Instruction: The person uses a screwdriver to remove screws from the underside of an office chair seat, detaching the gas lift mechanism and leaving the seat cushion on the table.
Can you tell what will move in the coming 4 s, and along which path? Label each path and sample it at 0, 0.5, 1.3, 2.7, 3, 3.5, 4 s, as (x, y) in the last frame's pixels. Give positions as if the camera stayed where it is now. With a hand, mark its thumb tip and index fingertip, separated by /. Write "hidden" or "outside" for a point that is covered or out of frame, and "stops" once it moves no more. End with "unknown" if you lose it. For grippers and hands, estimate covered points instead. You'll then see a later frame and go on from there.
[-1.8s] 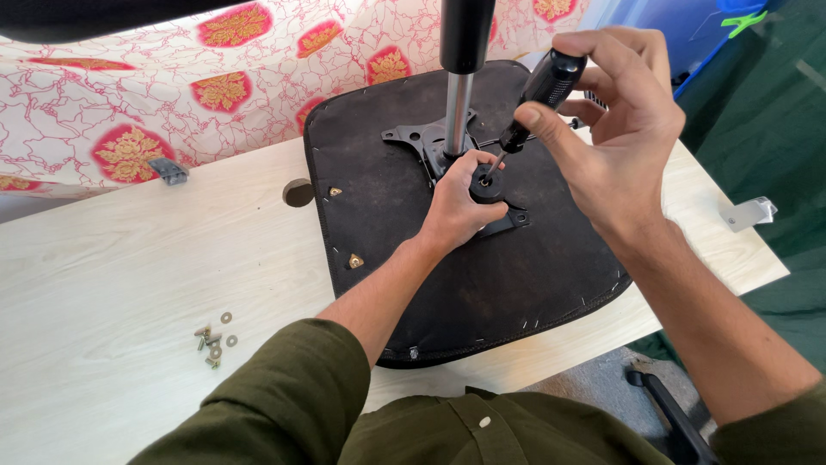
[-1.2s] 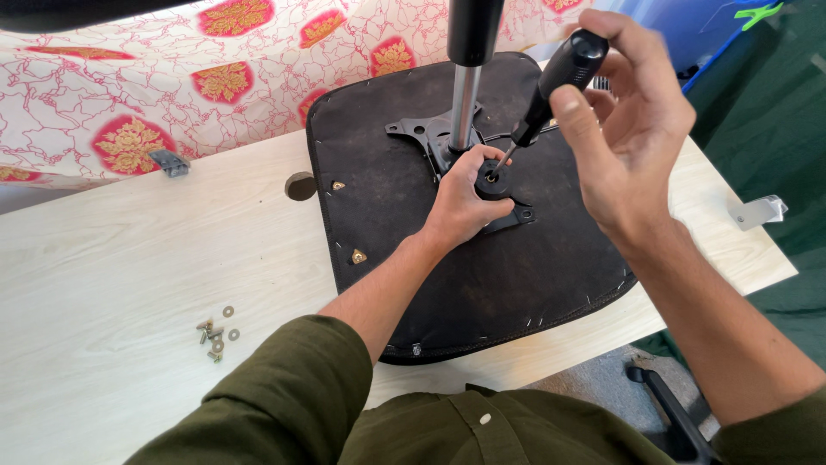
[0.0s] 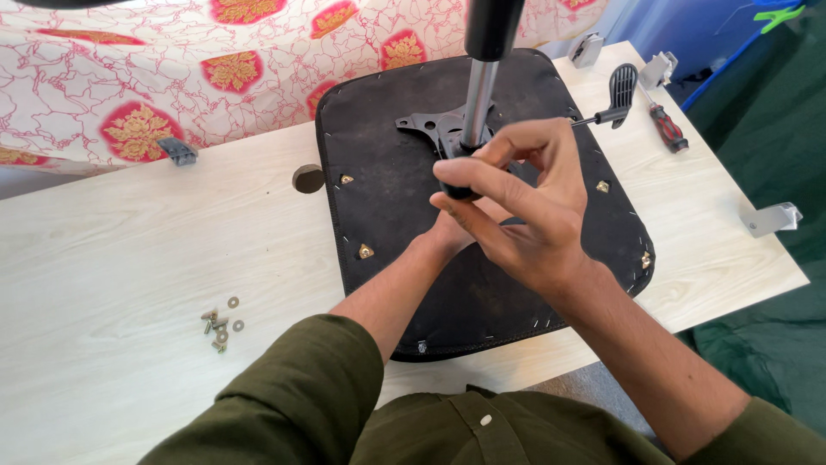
black-handled screwdriver: (461, 183) (638, 106) (583, 257) (577, 257) (588, 232) (606, 221) (606, 224)
chair gas lift mechanism with base: (467, 145) (467, 145) (479, 149) (438, 151) (432, 153) (417, 154) (415, 153)
left hand: (526, 191)/(517, 177) (525, 203)/(521, 166) (527, 204)/(524, 165) (478, 190)/(459, 157) (446, 182)/(434, 164) (420, 184)/(416, 171) (406, 183)/(403, 167)
right hand: (428, 199)/(442, 159) (600, 106)/(686, 44) (553, 227)/(565, 205) (548, 247)/(560, 243) (559, 221)/(572, 203) (573, 202)/(612, 175) (567, 200)/(588, 207)

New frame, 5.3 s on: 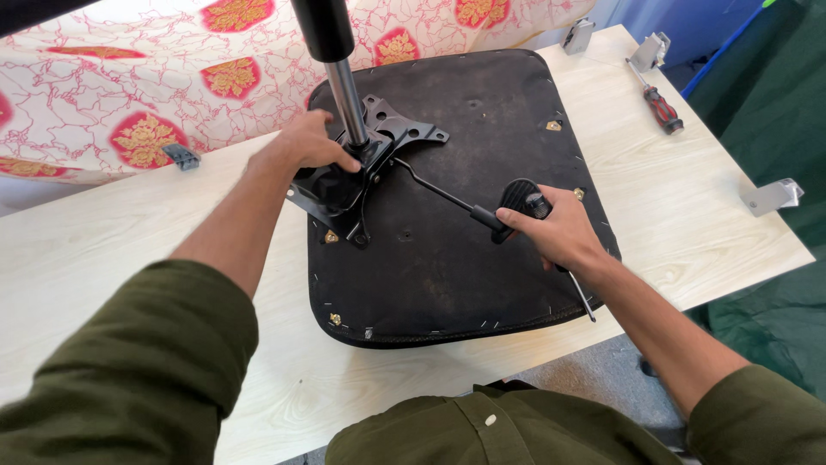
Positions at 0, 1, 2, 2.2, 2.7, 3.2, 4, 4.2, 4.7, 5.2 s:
black-handled screwdriver: (550, 226) (537, 217) (550, 220) (559, 236) (557, 236) (545, 224) (319, 241) (274, 255) (217, 271) (217, 273)
chair gas lift mechanism with base: (360, 152) (359, 153) (359, 152) (360, 153) (363, 155) (349, 167) (83, 301) (41, 330) (7, 366) (23, 349)
left hand: (356, 170)/(328, 115) (345, 183)/(340, 137) (343, 180)/(344, 142) (344, 179)/(344, 140) (380, 66)/(362, 59) (345, 67)/(330, 81) (27, 198)/(8, 218) outside outside outside
right hand: (502, 215)/(513, 218) (502, 226)/(512, 218) (506, 223)/(515, 222) (507, 217)/(517, 224) (508, 220)/(516, 216) (503, 227)/(511, 223) (290, 264)/(302, 252) (251, 281)/(265, 274) (199, 297)/(219, 287) (200, 298)/(224, 285)

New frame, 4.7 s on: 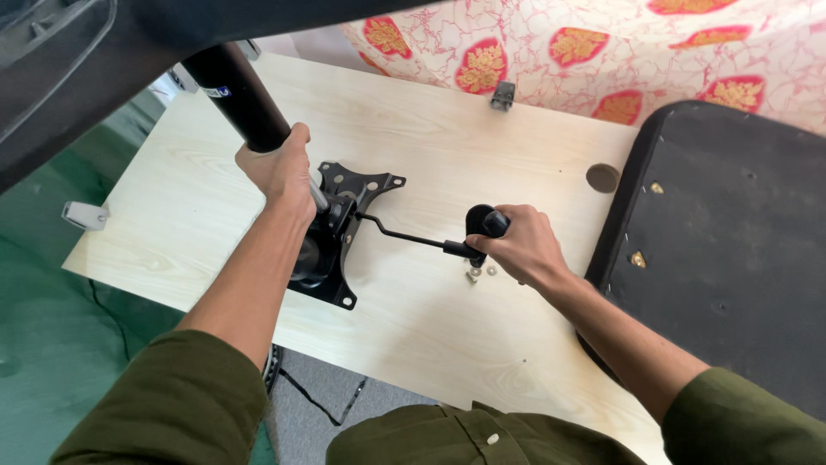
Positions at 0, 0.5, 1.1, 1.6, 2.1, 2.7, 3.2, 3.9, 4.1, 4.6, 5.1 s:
black-handled screwdriver: (497, 226) (485, 224) (533, 226) (718, 288) (788, 323) (794, 297) (759, 309) (783, 294) (807, 286) outside outside
chair gas lift mechanism with base: (325, 214) (329, 204) (336, 204) (368, 215) stops
black seat cushion: (736, 265) (736, 265) (736, 265) (736, 265) (701, 249) (810, 301) (821, 316) outside outside outside outside
left hand: (307, 134)/(288, 141) (314, 132)/(293, 136) (326, 147)/(259, 141) (546, 192)/(539, 153) (599, 242)/(531, 198) (645, 297)/(592, 290) (633, 205)/(564, 190) (639, 252)/(597, 257) (657, 281)/(600, 281) (751, 317)/(755, 292) (747, 364)/(741, 344)
right hand: (472, 240)/(484, 240) (463, 239)/(478, 236) (501, 239)/(520, 214) (681, 301)/(715, 266) (741, 341)/(788, 285) (795, 330)/(784, 273) (706, 320)/(767, 251) (747, 342)/(763, 254) (783, 343)/(780, 252) outside outside

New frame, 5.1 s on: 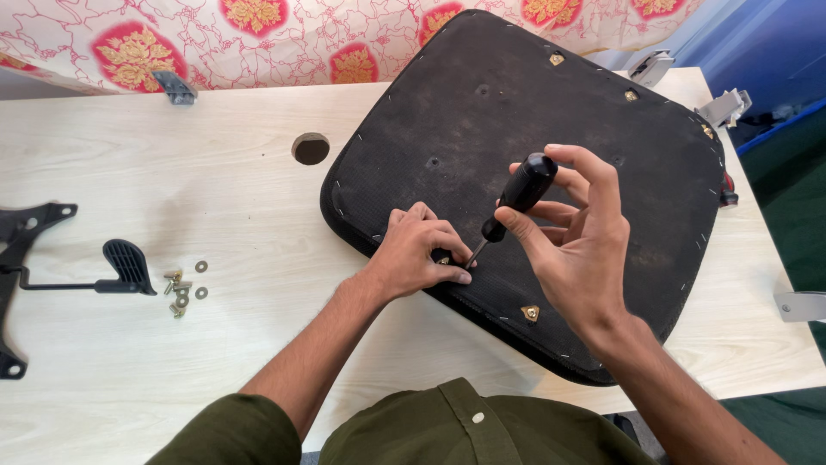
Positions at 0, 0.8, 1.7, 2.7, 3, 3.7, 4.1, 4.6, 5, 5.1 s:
black-handled screwdriver: (510, 207) (488, 205) (485, 200) (487, 200) (477, 201) (468, 199) (474, 199) (486, 204) (479, 205) (477, 204)
left hand: (470, 285)/(465, 268) (440, 277)/(444, 260) (452, 271)/(449, 260) (450, 269)/(444, 258) (451, 268)/(439, 261) (453, 271)/(441, 262) stops
right hand: (502, 210)/(552, 146) (485, 212)/(521, 151) (475, 215)/(505, 148) (471, 201)/(500, 165) (471, 202)/(483, 161) (462, 199)/(468, 152) (482, 198)/(485, 148) (489, 198)/(505, 160) (489, 206)/(481, 159) (486, 206)/(477, 158)

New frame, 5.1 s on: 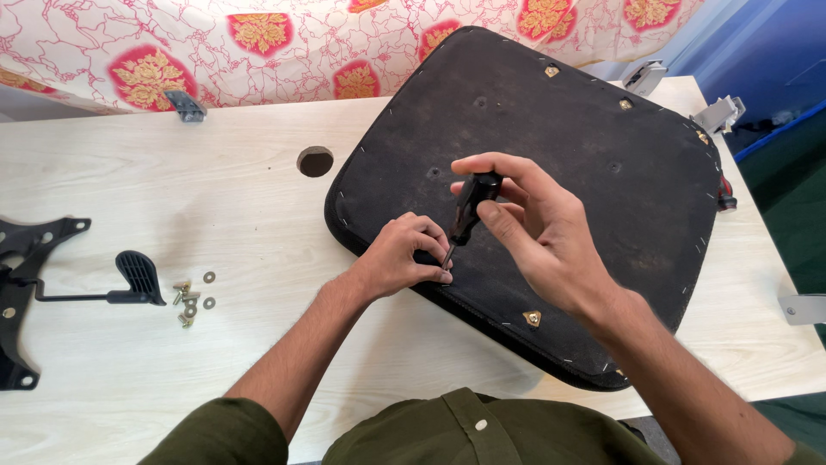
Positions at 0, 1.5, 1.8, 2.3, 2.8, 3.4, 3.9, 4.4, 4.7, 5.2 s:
right hand: (478, 212)/(468, 167) (444, 212)/(437, 158) (464, 204)/(459, 151) (444, 214)/(448, 162) (460, 218)/(452, 168) (452, 231)/(456, 177) (474, 218)/(474, 169) (478, 211)/(487, 181) (474, 216)/(475, 185) (461, 221)/(471, 191)

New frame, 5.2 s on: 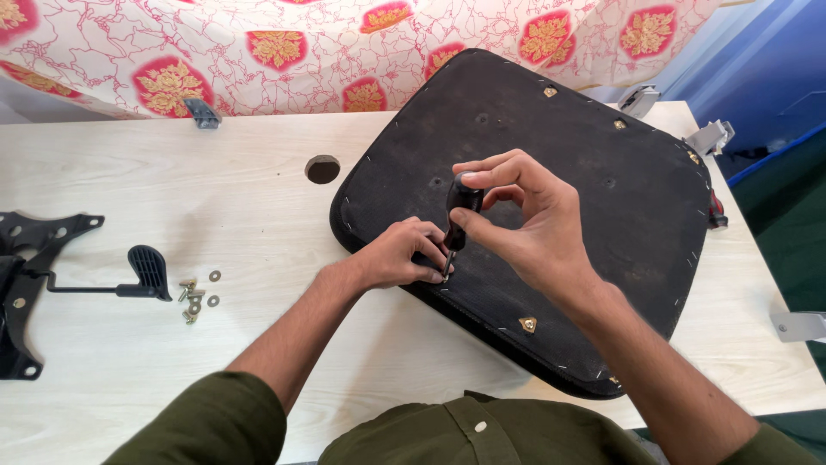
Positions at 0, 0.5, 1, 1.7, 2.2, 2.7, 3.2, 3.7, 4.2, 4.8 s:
black-handled screwdriver: (460, 217) (464, 221) (470, 216) (495, 198) (521, 249) (513, 252) (512, 255) (516, 257) (525, 262) (538, 272)
left hand: (439, 283)/(448, 272) (422, 243)/(445, 232) (420, 243)/(418, 210) (434, 272)/(438, 246) (442, 277)/(443, 276) (444, 276)/(437, 273) (450, 277)/(429, 272) (445, 276)/(447, 268) (447, 275)/(438, 271) (457, 267)/(440, 268)
right hand: (460, 215)/(470, 187) (472, 217)/(474, 181) (468, 217)/(482, 186) (503, 194)/(545, 137) (507, 214)/(509, 189) (498, 217)/(505, 191) (499, 221)/(508, 193) (504, 221)/(512, 193) (512, 228)/(516, 200) (516, 243)/(511, 214)

